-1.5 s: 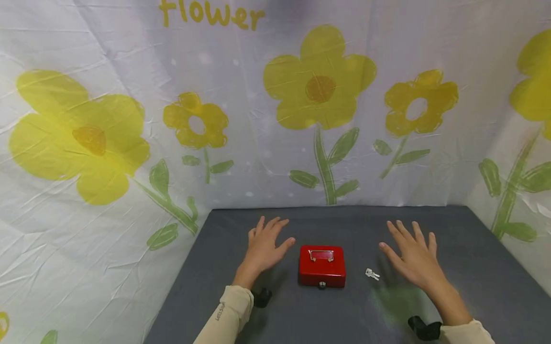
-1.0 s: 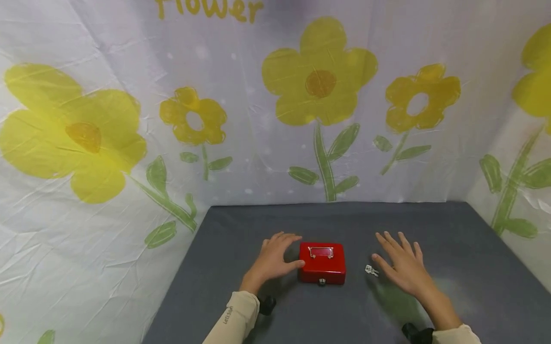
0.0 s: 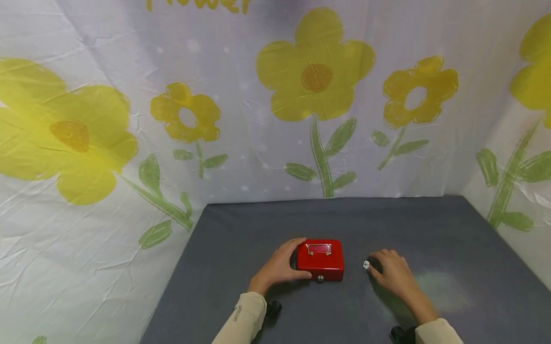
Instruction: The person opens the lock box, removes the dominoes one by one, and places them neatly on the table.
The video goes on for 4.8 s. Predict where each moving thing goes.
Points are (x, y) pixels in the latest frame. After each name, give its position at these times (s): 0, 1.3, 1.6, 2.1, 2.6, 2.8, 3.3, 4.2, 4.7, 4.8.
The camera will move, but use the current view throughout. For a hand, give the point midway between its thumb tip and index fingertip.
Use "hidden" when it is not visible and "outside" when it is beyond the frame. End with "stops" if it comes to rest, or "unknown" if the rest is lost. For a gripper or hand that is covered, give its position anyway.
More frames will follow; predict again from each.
small silver keys on a ring: (367, 265) (371, 264) (370, 263) (369, 265) (371, 267) (372, 268) (365, 272) (347, 262) (333, 271) (330, 272)
right hand: (363, 263) (360, 267) (361, 264) (364, 270) (365, 271) (364, 272) (361, 275) (340, 260) (328, 275) (326, 275)

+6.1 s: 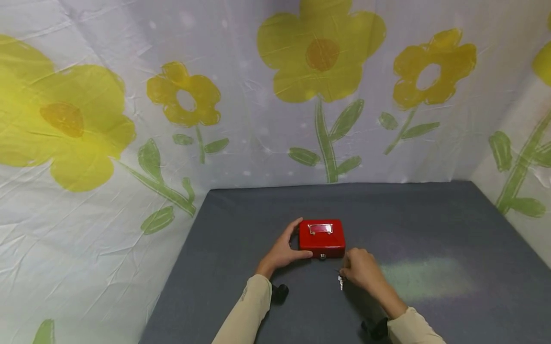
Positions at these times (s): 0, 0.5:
small silver keys on a ring: (340, 278) (327, 272)
right hand: (340, 272) (325, 273)

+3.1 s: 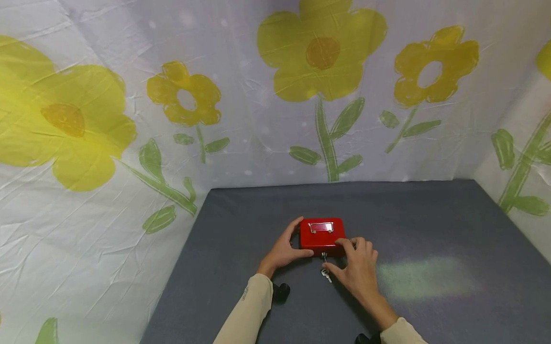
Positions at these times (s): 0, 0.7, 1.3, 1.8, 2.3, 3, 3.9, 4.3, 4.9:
right hand: (325, 253) (325, 253) (324, 252) (324, 251) (327, 251) (318, 261) stops

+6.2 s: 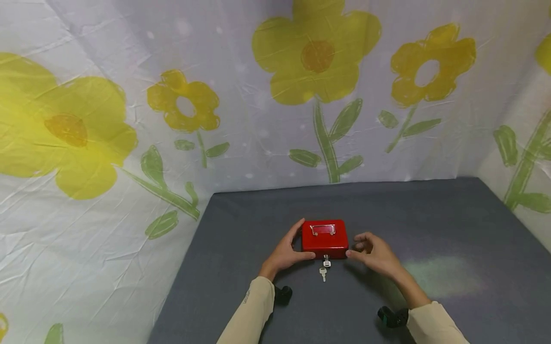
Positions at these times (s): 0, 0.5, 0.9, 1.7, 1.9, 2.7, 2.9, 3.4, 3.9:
left hand: (304, 235) (307, 238) (305, 238) (305, 235) (305, 235) (305, 231) (304, 229) (303, 223) (303, 217)
right hand: (344, 246) (333, 237) (330, 238) (329, 237) (330, 238) (332, 235) (331, 233) (331, 225) (331, 218)

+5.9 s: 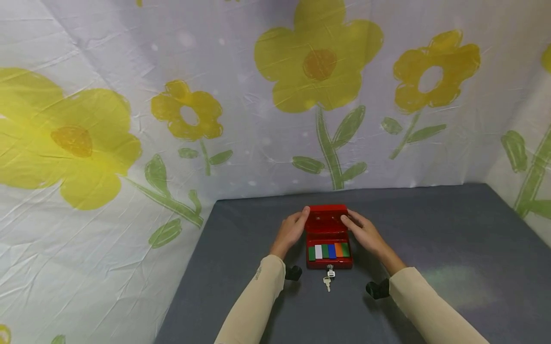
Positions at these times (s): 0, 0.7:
left hand: (303, 210) (300, 240)

